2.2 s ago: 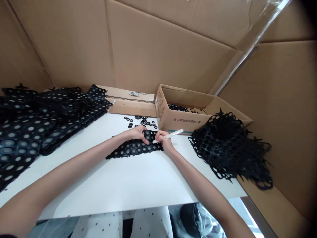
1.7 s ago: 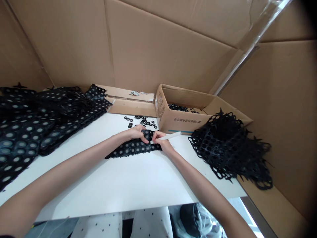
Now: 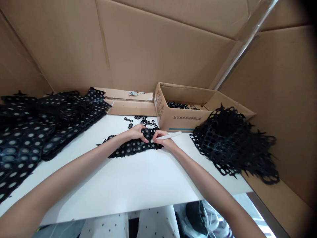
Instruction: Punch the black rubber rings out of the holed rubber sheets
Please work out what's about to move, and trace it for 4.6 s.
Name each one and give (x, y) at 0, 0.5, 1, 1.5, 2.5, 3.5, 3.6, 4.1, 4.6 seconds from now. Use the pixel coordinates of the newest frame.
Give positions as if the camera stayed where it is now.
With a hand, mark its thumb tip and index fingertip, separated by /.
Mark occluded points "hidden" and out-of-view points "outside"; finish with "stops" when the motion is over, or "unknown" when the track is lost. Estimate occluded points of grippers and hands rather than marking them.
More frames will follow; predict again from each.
white pen-shaped tool: (167, 137) (168, 137) (170, 134) (171, 135) (169, 137) (174, 133) stops
right hand: (155, 141)/(155, 140) (156, 139)/(156, 139) (158, 138)/(158, 139) (158, 139)/(158, 139) (157, 139)/(156, 139) (161, 136)/(161, 137) (161, 136)/(162, 137) (161, 137)/(161, 138) (160, 139)/(160, 137)

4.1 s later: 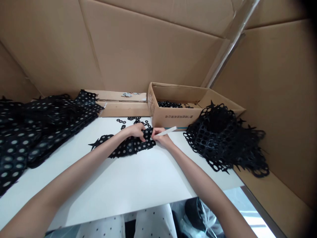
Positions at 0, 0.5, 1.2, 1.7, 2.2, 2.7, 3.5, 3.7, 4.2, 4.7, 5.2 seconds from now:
white pen-shaped tool: (165, 132) (165, 133) (164, 135) (168, 131) (169, 131) (168, 131) (166, 131) (171, 127) (167, 131) (119, 145) (119, 149)
left hand: (145, 141)/(142, 136) (147, 143)/(144, 136) (149, 140)/(144, 137) (148, 141)/(144, 136) (148, 141)/(144, 136) (153, 138)/(145, 135) (152, 139)/(146, 135) (154, 140)/(150, 136) (106, 146)/(97, 141) (100, 150)/(100, 142) (98, 154)/(100, 141)
right hand: (153, 137)/(153, 138) (152, 139)/(152, 137) (150, 139)/(154, 137) (157, 136)/(160, 135) (157, 136)/(160, 134) (156, 137)/(159, 136) (154, 137)/(159, 136) (160, 124)/(165, 132) (149, 130)/(154, 132) (105, 153)/(109, 149) (107, 155)/(111, 151)

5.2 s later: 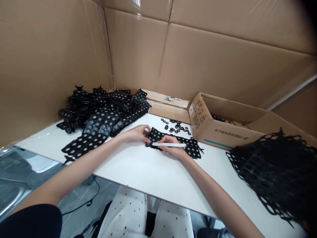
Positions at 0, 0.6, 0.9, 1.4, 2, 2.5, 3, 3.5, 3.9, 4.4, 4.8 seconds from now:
white pen-shaped tool: (169, 145) (168, 146) (166, 147) (173, 143) (172, 144) (172, 142) (178, 144) (178, 146) (175, 148) (182, 143) (181, 143)
left hand: (150, 143)/(151, 133) (149, 140)/(150, 132) (150, 140)/(150, 130) (149, 139)/(149, 131) (151, 138)/(153, 139) (156, 136)/(154, 137) (158, 142)/(159, 139) (157, 144)/(156, 139) (157, 143)/(156, 137) stops
right hand: (160, 147)/(161, 144) (159, 147)/(159, 145) (156, 147)/(156, 144) (163, 144)/(165, 143) (161, 145)/(163, 143) (162, 144)/(162, 141) (166, 147)/(166, 146) (165, 148)/(166, 147) (162, 148)/(162, 147) (169, 144)/(171, 145) (167, 146)/(169, 146)

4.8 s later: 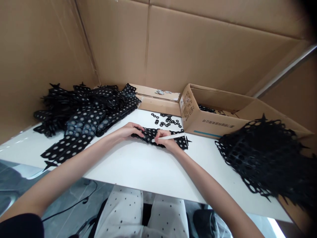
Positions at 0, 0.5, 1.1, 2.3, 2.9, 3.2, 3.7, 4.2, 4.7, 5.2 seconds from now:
white pen-shaped tool: (169, 137) (167, 140) (169, 136) (168, 136) (175, 133) (174, 135) (173, 136) (172, 135) (172, 134) (168, 137)
left hand: (145, 136)/(145, 131) (145, 132)/(144, 129) (143, 142)/(145, 138) (144, 140)/(144, 141) (143, 139)/(143, 141) (146, 142)/(147, 140) (148, 143)/(150, 143) (149, 142)/(150, 142) (149, 141)/(151, 142) (148, 138)/(151, 140)
right hand: (156, 140)/(158, 140) (152, 141)/(155, 140) (153, 138)/(158, 139) (153, 138)/(158, 140) (159, 133)/(165, 137) (159, 139)/(163, 141) (158, 139)/(163, 141) (157, 140)/(162, 142) (157, 138)/(163, 142) (155, 142)/(158, 142)

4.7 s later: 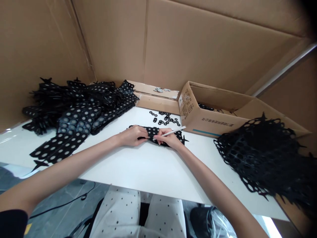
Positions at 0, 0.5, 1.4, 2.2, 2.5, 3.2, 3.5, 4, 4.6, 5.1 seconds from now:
white pen-shaped tool: (170, 133) (166, 135) (174, 133) (179, 132) (179, 132) (173, 137) (176, 142) (185, 137) (183, 140) (179, 142)
left hand: (147, 139)/(149, 141) (146, 137)/(149, 139) (145, 139)/(146, 141) (144, 139)/(144, 140) (145, 138)/(144, 140) (144, 138)/(143, 139) (147, 141)/(151, 140) (150, 142)/(155, 139) (156, 143)/(158, 142) (158, 140)/(159, 140)
right hand: (155, 137)/(161, 140) (153, 141)/(156, 141) (160, 136)/(165, 139) (165, 136)/(171, 137) (165, 136)/(171, 138) (160, 143)/(163, 143) (162, 145)/(163, 145) (170, 142)/(173, 143) (168, 144)/(171, 144) (166, 146)/(167, 145)

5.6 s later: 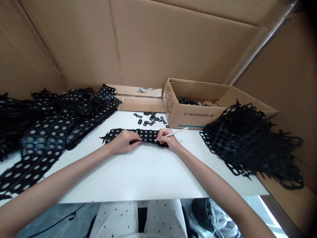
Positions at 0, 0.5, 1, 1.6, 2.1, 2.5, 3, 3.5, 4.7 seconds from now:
white pen-shaped tool: (172, 134) (174, 137) (172, 140) (171, 140) (179, 138) (178, 138) (178, 137) (174, 138) (183, 136)
left hand: (140, 142)/(142, 142) (145, 147)/(149, 146) (148, 146)/(150, 145) (149, 143)/(152, 143) (149, 145)/(151, 146) (155, 147)/(157, 146) (156, 146)/(156, 146) (157, 142)/(158, 144) (161, 146)/(162, 146)
right hand: (157, 138)/(163, 139) (160, 143)/(161, 141) (158, 145)/(161, 145) (157, 144)/(158, 145) (164, 141)/(166, 141) (166, 143)/(165, 143) (164, 142)/(164, 143) (162, 142)/(163, 143) (174, 139)/(170, 141)

